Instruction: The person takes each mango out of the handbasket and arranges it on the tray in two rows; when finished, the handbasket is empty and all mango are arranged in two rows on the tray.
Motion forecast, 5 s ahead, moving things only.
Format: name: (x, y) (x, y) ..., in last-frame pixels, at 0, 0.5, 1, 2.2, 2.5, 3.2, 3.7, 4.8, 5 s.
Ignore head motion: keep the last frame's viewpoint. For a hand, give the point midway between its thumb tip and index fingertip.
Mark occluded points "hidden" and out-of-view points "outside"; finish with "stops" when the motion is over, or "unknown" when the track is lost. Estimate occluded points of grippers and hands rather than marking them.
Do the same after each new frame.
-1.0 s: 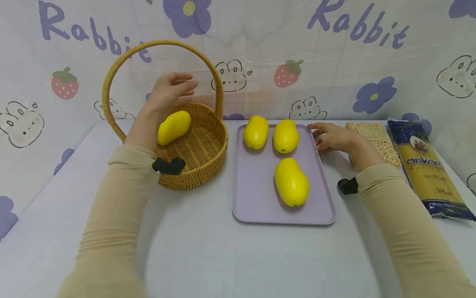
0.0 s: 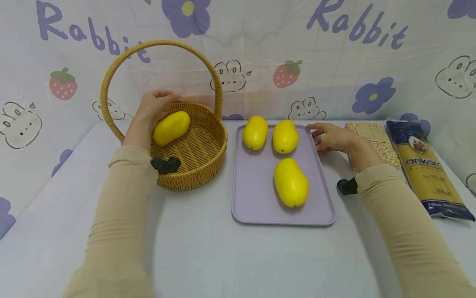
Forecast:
yellow mango: (172, 127) (172, 127) (173, 129) (178, 132) (181, 117) (204, 118) (227, 121) (256, 165) (257, 172)
left hand: (188, 99) (189, 106) (194, 117) (194, 128) (197, 115) (216, 115) (231, 120) (259, 154) (263, 159)

